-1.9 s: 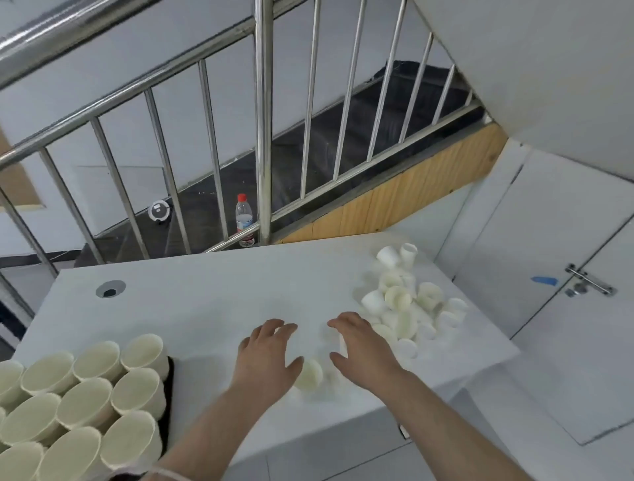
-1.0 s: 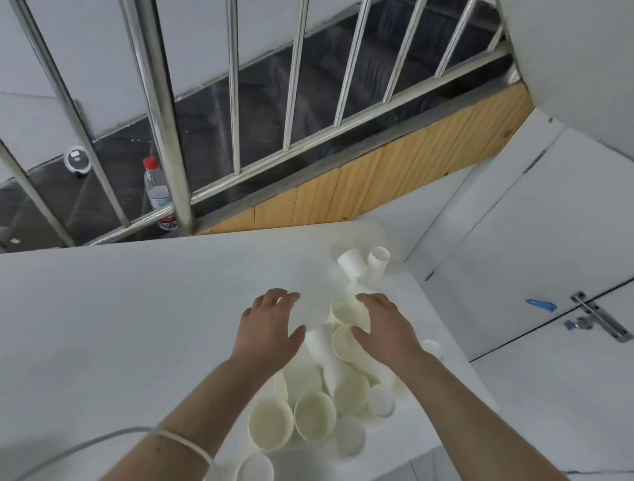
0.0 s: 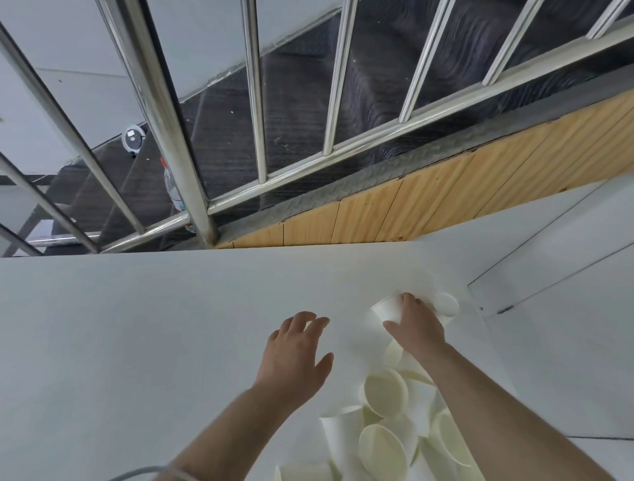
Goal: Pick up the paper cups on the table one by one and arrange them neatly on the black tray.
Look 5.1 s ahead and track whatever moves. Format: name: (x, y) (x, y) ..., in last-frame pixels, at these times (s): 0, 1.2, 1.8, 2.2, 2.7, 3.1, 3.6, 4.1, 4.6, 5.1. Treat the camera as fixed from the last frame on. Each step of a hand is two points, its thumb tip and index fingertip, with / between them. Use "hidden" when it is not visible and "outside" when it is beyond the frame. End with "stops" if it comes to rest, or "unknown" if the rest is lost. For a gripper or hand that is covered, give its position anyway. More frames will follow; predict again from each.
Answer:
white paper cup: (388, 308) (309, 342) (312, 344) (312, 344) (312, 344) (312, 344) (302, 347) (280, 369) outside hidden
white paper cup: (444, 306) (427, 312) (413, 296) (344, 317) (337, 335) (350, 333) (346, 344) (341, 360) outside outside
left hand: (332, 344)/(328, 306) (308, 354)/(307, 307) (327, 355)/(312, 302) (353, 344)/(325, 283) (344, 354)/(333, 297) (326, 363)/(310, 306) (298, 360)/(299, 313) (286, 378)/(284, 322) outside/(178, 460) outside
right hand: (389, 320)/(402, 305) (422, 316)/(435, 285) (422, 293)/(426, 272) (368, 297)/(353, 291) (344, 322)/(338, 309) (372, 331)/(359, 316) (339, 350)/(347, 309) (339, 376)/(335, 323) outside/(286, 458) outside

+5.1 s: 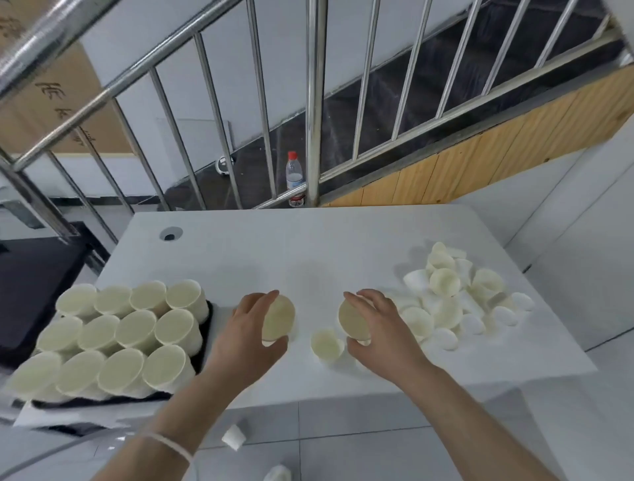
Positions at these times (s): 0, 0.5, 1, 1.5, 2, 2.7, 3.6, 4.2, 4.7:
white paper cup: (277, 318) (136, 321) (116, 317) (134, 326) (143, 328) (137, 329) stops
white paper cup: (354, 318) (230, 325) (177, 319) (180, 327) stops
white paper cup: (445, 283) (445, 283) (445, 283) (445, 283) (445, 283) (445, 283) (445, 283) (447, 282) (413, 258)
left hand: (284, 333)/(276, 287) (141, 338)/(136, 291) (115, 326)/(116, 283) (132, 331)/(136, 290) (136, 332)/(141, 298) (259, 344)/(262, 308) (388, 284)/(387, 261) (397, 272)/(395, 251) (422, 269)/(409, 229)
right hand: (349, 334)/(344, 288) (207, 338)/(207, 292) (148, 325)/(150, 286) (151, 330)/(162, 291) (155, 332)/(166, 302) (297, 348)/(301, 312) (443, 289)/(448, 274) (466, 277)/(457, 273) (426, 253)/(418, 247)

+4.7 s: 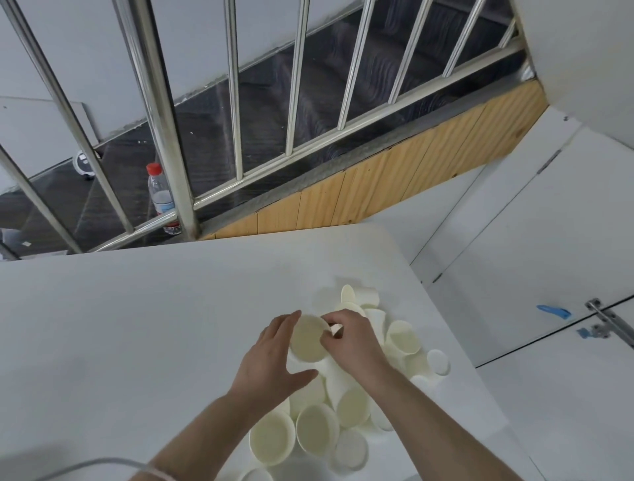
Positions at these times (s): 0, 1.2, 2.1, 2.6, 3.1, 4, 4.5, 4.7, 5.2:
white paper cup: (309, 338) (262, 331) (234, 379) outside outside outside outside outside outside
white paper cup: (353, 309) (340, 311) (312, 357) (215, 478) outside outside outside outside outside
left hand: (318, 365)/(300, 304) (268, 342)/(254, 296) (242, 399)/(223, 337) outside outside outside outside outside outside
right hand: (325, 331)/(316, 320) (331, 316)/(341, 291) (292, 373)/(305, 326) outside/(192, 449) outside outside outside outside outside

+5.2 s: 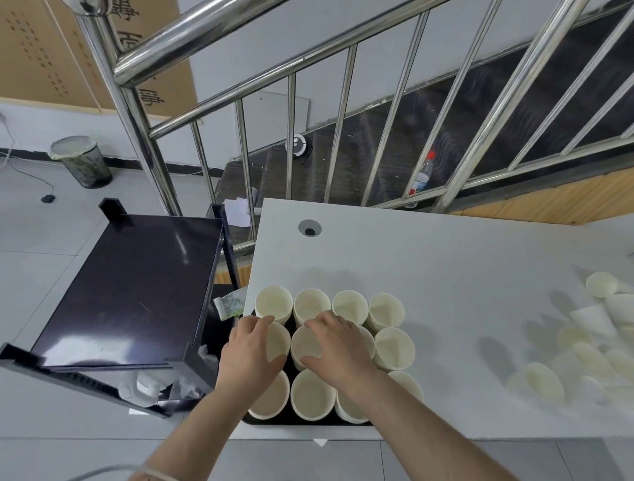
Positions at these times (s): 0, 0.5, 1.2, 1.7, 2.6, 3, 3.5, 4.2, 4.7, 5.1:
white paper cup: (538, 384) (538, 384) (538, 384) (538, 384) (543, 355) (551, 346) (565, 380) (441, 384) (298, 354) (279, 340)
white paper cup: (591, 360) (591, 360) (591, 360) (591, 360) (574, 352) (587, 339) (610, 377) (493, 380) (356, 352) (323, 339)
left hand: (285, 348)/(271, 311) (369, 363)/(361, 323) (610, 425)/(594, 377) (586, 408)/(563, 355) (557, 363)/(547, 327) (562, 353)/(552, 316) (581, 393)/(562, 345) (461, 405)/(436, 347) (312, 366)/(295, 313) (288, 345)/(275, 296)
right hand: (302, 353)/(303, 320) (405, 366)/(401, 328) outside (627, 381)/(615, 350) (574, 356)/(566, 332) (586, 343)/(574, 314) (608, 386)/(586, 346) (482, 390)/(462, 345) (344, 360)/(334, 314) (312, 348)/(305, 307)

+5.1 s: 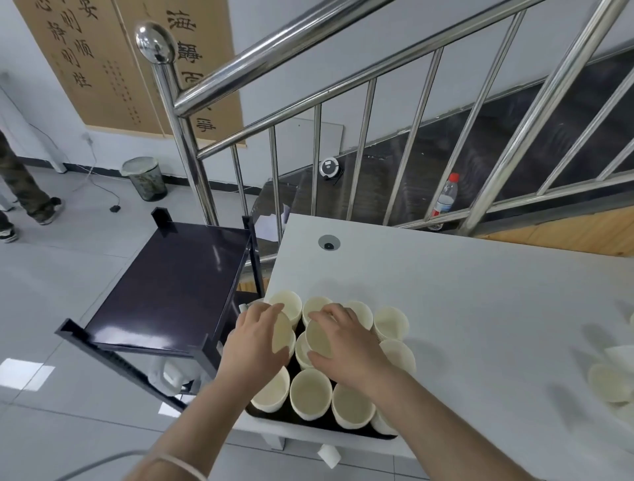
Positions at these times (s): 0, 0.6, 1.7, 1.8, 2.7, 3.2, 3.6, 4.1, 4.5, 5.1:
white paper cup: (319, 337) (309, 347) stops
white paper cup: (622, 359) (622, 359) (622, 359) (622, 359) (622, 359) (622, 359) (620, 355) (623, 324) (606, 328) (570, 326)
left hand: (289, 341)/(281, 296) (294, 348)/(286, 312) (355, 346)/(349, 311) (383, 353)/(378, 317) outside outside/(630, 315) outside/(621, 313) outside/(619, 293) outside/(610, 299) (591, 327)/(581, 302)
right hand: (309, 345)/(307, 308) (302, 358)/(300, 319) (377, 347)/(368, 314) (411, 354)/(401, 318) outside outside (631, 358)/(632, 340) outside/(629, 311) (627, 339)/(617, 313) outside

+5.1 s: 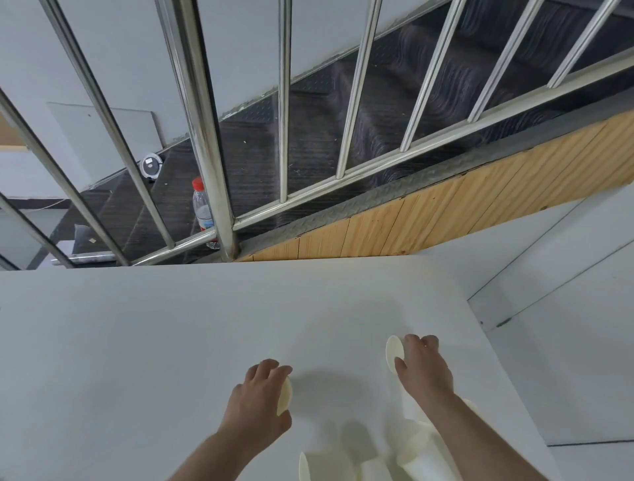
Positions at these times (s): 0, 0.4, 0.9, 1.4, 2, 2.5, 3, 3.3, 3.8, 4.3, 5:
white paper cup: (282, 395) (286, 393) (289, 392) (289, 396) (268, 418) outside outside outside outside outside outside
white paper cup: (397, 354) (395, 351) (344, 377) (333, 393) (322, 411) outside outside outside outside outside outside
left hand: (289, 403)/(293, 359) (290, 401)/(295, 356) (297, 402)/(298, 356) (291, 407)/(295, 359) (270, 433)/(275, 375) outside outside outside outside outside outside
right hand: (400, 354)/(406, 343) (410, 350)/(400, 331) (365, 371)/(347, 349) (325, 415)/(321, 359) (317, 436)/(309, 376) outside outside outside outside outside outside

